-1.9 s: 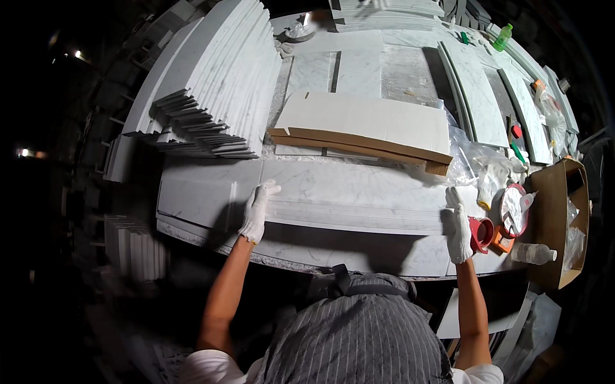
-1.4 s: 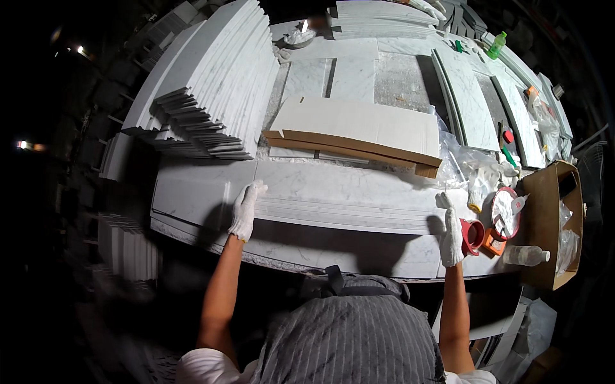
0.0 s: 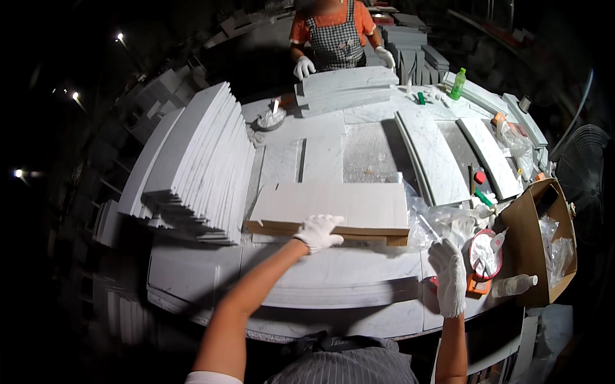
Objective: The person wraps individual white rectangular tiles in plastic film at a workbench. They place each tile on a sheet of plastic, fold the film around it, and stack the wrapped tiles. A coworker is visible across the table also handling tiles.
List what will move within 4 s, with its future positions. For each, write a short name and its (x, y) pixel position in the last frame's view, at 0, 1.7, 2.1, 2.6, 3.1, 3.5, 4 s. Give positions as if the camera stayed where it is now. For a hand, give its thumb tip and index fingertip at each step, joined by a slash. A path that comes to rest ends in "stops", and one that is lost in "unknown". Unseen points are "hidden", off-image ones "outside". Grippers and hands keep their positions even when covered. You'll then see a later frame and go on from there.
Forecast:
long white cardboard box: (329, 209) (386, 155) (378, 173) (352, 248) (325, 311) (326, 297) (328, 315)
left hand: (340, 239)/(338, 223) (376, 223)/(390, 218) (356, 237)/(364, 229) (233, 313)/(214, 279) (255, 298)/(237, 281) (248, 292)/(236, 280) (226, 295)/(223, 286)
right hand: (459, 257)/(445, 241) (460, 224)/(462, 203) (439, 256)/(463, 231) (498, 271)/(494, 251) (446, 292)/(436, 285) (427, 278)/(415, 274) (458, 276)/(440, 271)

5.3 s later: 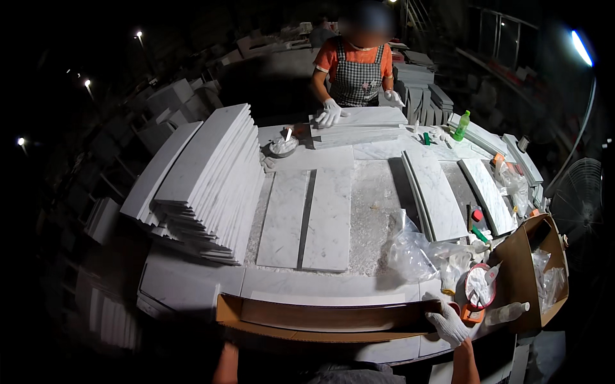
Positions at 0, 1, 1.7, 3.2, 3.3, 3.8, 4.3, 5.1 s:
long white cardboard box: (334, 321) (332, 321) (326, 327) (328, 326) (329, 324) (324, 320) (321, 320) (321, 315)
left hand: (231, 294)/(236, 288) (242, 302)/(250, 296) (229, 297)/(230, 291) (252, 309)/(248, 308) (254, 302)/(250, 301) (290, 304)/(284, 311) (278, 295)/(267, 280) (305, 301)/(301, 293)
right hand: (429, 316)/(426, 299) (421, 316)/(419, 303) (421, 313)/(418, 296) (420, 306)/(422, 292) (422, 307)/(423, 299) (405, 344)/(400, 306) (331, 336)/(331, 299) (399, 330)/(396, 301)

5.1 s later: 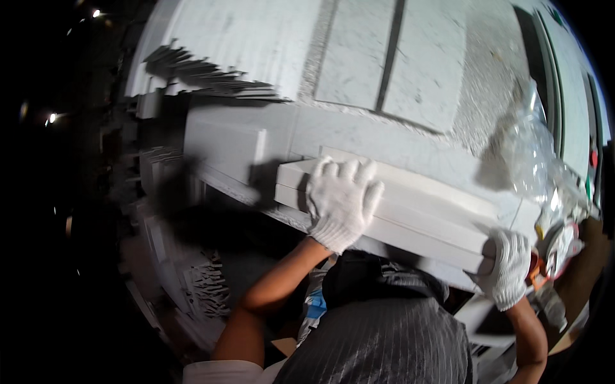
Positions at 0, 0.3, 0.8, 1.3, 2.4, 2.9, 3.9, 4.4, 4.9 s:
long white cardboard box: (394, 209) (402, 209) (420, 217) (422, 211) (371, 196) stops
red tape dispenser: (533, 264) (533, 264) (533, 264) (520, 252) (431, 254) (425, 260) (418, 265) (419, 266) (416, 271)
left hand: (376, 182)/(373, 165) (376, 182)/(369, 178) (369, 182)/(360, 180) (368, 179)/(357, 179) (357, 228)/(360, 185) (383, 222)/(387, 215) (393, 234)/(401, 238) (392, 244)/(390, 238) (393, 252)/(405, 234)
right hand: (476, 266)/(497, 230) (467, 268)/(489, 232) (494, 279)/(537, 255) (505, 267)/(518, 260) (431, 290)/(441, 255) (430, 299)/(441, 268) (425, 304)/(433, 266) (425, 304)/(434, 266) (424, 305)/(433, 272)

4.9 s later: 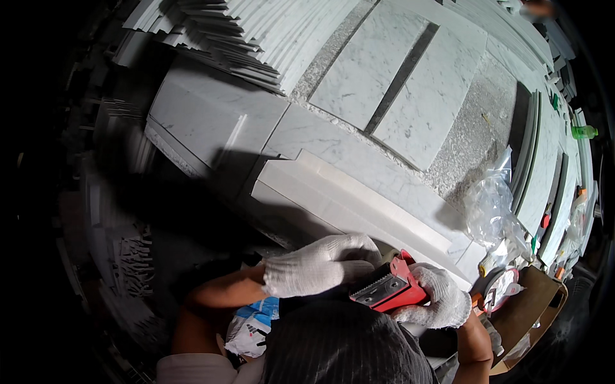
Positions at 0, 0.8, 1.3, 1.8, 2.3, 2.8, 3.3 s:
long white cardboard box: (351, 213) (351, 213) (351, 213) (351, 213) (351, 213) (346, 211) (354, 228)
red tape dispenser: (391, 287) (383, 266) (388, 267) (387, 274) (381, 261) (380, 259) (376, 258)
left hand: (371, 269)/(383, 253) (198, 162)/(202, 166) (256, 202)/(263, 194) (236, 187)/(235, 195) (254, 154)/(257, 160) (279, 166)/(281, 157) (293, 193)/(323, 166)
right hand: (393, 318)/(401, 290) (388, 304)/(407, 276) (390, 307)/(409, 274) (389, 312)/(405, 280) (379, 296)/(397, 263) (381, 289)/(397, 258) (379, 288)/(398, 261)

